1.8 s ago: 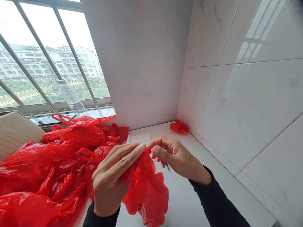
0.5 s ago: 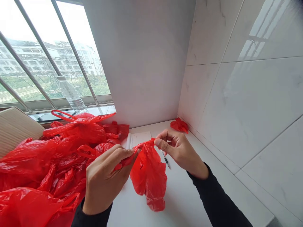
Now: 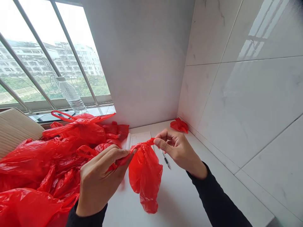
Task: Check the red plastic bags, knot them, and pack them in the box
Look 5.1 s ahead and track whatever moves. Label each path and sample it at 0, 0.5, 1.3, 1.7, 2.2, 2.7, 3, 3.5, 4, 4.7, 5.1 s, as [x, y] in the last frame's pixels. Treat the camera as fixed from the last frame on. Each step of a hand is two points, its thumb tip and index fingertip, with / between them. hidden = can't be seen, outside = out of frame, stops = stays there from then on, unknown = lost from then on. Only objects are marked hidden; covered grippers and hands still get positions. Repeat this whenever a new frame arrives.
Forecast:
red plastic bag: [146, 175] [148, 172] [149, 169] [148, 158] [110, 196] stops
left hand: [132, 157]/[129, 160] [131, 157]/[126, 162] [121, 158]/[115, 168] [101, 159]/[92, 168] [119, 154]/[114, 153] [215, 208]/[208, 218] outside outside outside outside outside
right hand: [154, 141]/[154, 145] [157, 138]/[157, 144] [161, 137]/[163, 142] [165, 133]/[166, 138] [150, 150]/[151, 152] [208, 212]/[205, 219] outside outside outside outside outside

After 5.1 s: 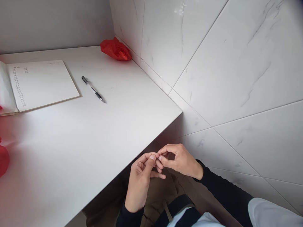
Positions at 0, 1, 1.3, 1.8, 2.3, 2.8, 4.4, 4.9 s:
red plastic bag: [116, 50] [116, 50] [116, 50] [116, 50] [116, 50] [116, 50] [106, 54] outside
left hand: [157, 155]/[162, 159] [163, 169]/[164, 152] [157, 169]/[159, 164] [148, 170]/[165, 149] [148, 171]/[167, 154] [148, 169]/[170, 155] [118, 137]/[132, 130] outside/[4, 109]
right hand: [160, 158]/[157, 159] [162, 153]/[168, 162] [164, 148]/[165, 147] [165, 150]/[167, 151] [165, 158]/[169, 157] [167, 148]/[169, 157] [109, 53]/[108, 51] [8, 128]/[12, 117]

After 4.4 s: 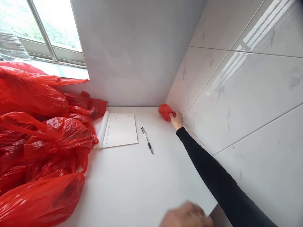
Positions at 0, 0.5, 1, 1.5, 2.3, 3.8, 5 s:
red plastic bag: [166, 112] [117, 170] [129, 161] [133, 161] [128, 162] [147, 151] [149, 156]
left hand: [179, 201]/[192, 196] [113, 155]/[125, 148] [119, 153]/[117, 142] [123, 153]/[118, 142] [115, 152]/[115, 146] [126, 154]/[124, 146] [138, 168]/[132, 146]
right hand: [171, 114]/[169, 112] [130, 167]/[128, 156] [148, 148]/[147, 141] [146, 151]/[144, 149] [147, 149]/[147, 150] [158, 141]/[153, 137] [152, 146]/[147, 152]

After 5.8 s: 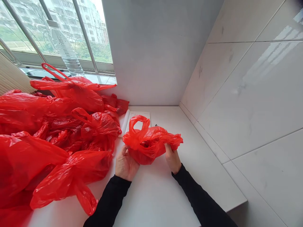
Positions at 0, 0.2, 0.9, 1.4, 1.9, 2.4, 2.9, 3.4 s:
red plastic bag: [151, 143] [152, 141] [147, 142] [145, 141] [145, 142] [144, 142] [150, 143] [145, 149]
left hand: [132, 142]/[137, 135] [140, 147]/[141, 135] [130, 141]/[136, 134] [138, 151]/[134, 135] [135, 141]/[133, 133] [132, 140]/[132, 133] [140, 145]/[126, 132] [132, 142]/[132, 135]
right hand: [164, 139]/[158, 138] [161, 141]/[156, 142] [160, 142]/[154, 136] [156, 141]/[152, 138] [155, 144]/[153, 136] [154, 146]/[153, 137] [161, 140]/[158, 137] [167, 137]/[167, 129]

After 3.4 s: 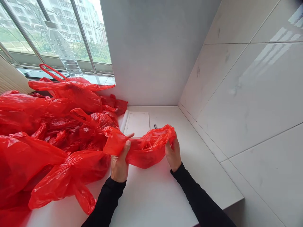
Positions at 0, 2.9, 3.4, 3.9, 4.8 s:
red plastic bag: [143, 149] [109, 187] [101, 160] [79, 96] hidden
right hand: [165, 137]/[165, 129] [114, 189]/[115, 198] unknown

